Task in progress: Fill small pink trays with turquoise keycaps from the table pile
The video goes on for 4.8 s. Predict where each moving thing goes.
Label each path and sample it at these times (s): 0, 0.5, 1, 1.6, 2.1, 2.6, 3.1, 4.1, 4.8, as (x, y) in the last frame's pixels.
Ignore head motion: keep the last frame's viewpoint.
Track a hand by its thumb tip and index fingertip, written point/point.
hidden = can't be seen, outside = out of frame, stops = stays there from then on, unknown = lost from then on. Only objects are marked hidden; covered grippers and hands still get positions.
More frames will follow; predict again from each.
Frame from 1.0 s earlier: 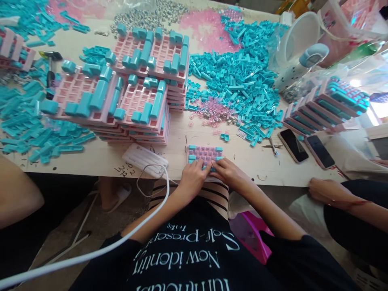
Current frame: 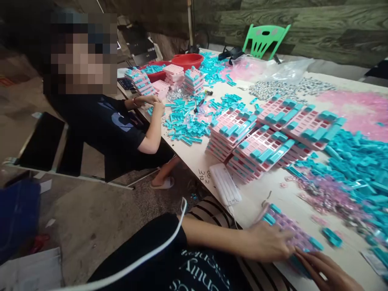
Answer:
pink keyboard tray with turquoise keycaps: (287, 238) (284, 235) (287, 235) (286, 234) (283, 231) (287, 232) (298, 235) (303, 237) (295, 233)
left hand: (289, 251)/(285, 248) (297, 250)/(289, 238) (298, 251)/(293, 241) (300, 259)/(287, 237) (296, 250)/(292, 241) (296, 249)/(295, 243) (295, 229)/(302, 229) (328, 239)/(313, 241) (298, 245)/(308, 243)

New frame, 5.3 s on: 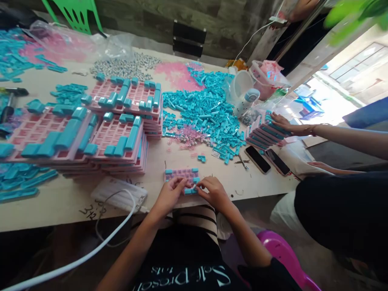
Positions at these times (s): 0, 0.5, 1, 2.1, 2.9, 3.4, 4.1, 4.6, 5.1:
left hand: (189, 178)/(189, 180) (177, 177)/(183, 176) (176, 177)/(179, 173) (191, 193)/(193, 181) (188, 196)/(195, 185) (188, 195)/(195, 184) (190, 193)/(191, 177) (190, 192)/(189, 174) (190, 191)/(189, 173)
right hand: (197, 186)/(197, 188) (195, 185)/(196, 186) (193, 184)/(195, 186) (196, 186)/(194, 183) (197, 192)/(191, 186) (195, 190)/(193, 187) (194, 187)/(198, 180) stops

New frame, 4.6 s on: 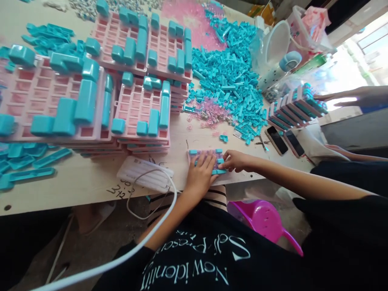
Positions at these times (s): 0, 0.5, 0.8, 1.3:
left hand: (218, 174)/(216, 156) (217, 173)/(216, 155) (218, 173)/(217, 155) (208, 164)/(190, 150)

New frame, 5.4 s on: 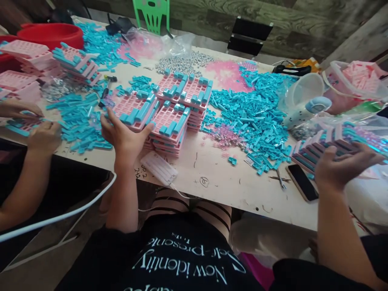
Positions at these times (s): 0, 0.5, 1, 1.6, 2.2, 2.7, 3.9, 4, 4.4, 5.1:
pink keyboard tray with turquoise keycaps: (131, 110) (119, 113) (181, 157) (226, 188) (226, 186) (226, 185) (218, 184) (214, 182) stops
left hand: (151, 127)/(109, 107) (142, 129)/(85, 115) unknown

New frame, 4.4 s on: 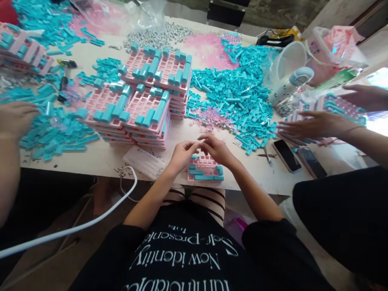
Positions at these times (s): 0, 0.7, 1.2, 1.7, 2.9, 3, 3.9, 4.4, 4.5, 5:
left hand: (199, 143)/(201, 146) (200, 155)/(197, 148) (197, 152)/(195, 146) (198, 156)/(199, 151) (198, 157)/(196, 155) stops
right hand: (200, 146)/(197, 141) (200, 158)/(198, 156) (200, 157)/(199, 155) (203, 152)/(202, 149) (198, 159)/(198, 159) (198, 159)/(198, 159) (199, 158)/(199, 158) (198, 160)/(198, 156) (199, 160)/(198, 156) (207, 153)/(205, 147)

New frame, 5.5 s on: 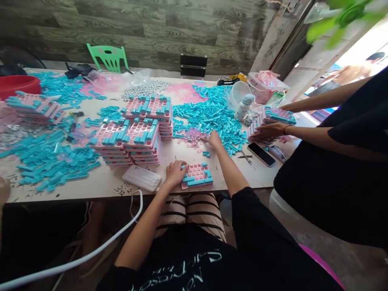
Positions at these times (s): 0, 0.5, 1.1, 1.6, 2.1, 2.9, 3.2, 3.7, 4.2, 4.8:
left hand: (187, 166)/(186, 165) (187, 166)/(186, 165) (187, 166)/(186, 166) (191, 171)/(190, 166) (188, 166)/(190, 166) (190, 168)/(191, 166) (190, 168)/(191, 166) (188, 166)/(188, 163) (182, 146)/(192, 146) (184, 140)/(187, 144)
right hand: (203, 140)/(209, 135) (207, 145)/(205, 143) (205, 142)/(204, 142) (190, 158)/(188, 157) (195, 167)/(191, 160) (194, 167)/(195, 169) (197, 151)/(197, 149) (197, 146)/(198, 147) (183, 145)/(182, 146) (192, 138)/(193, 142)

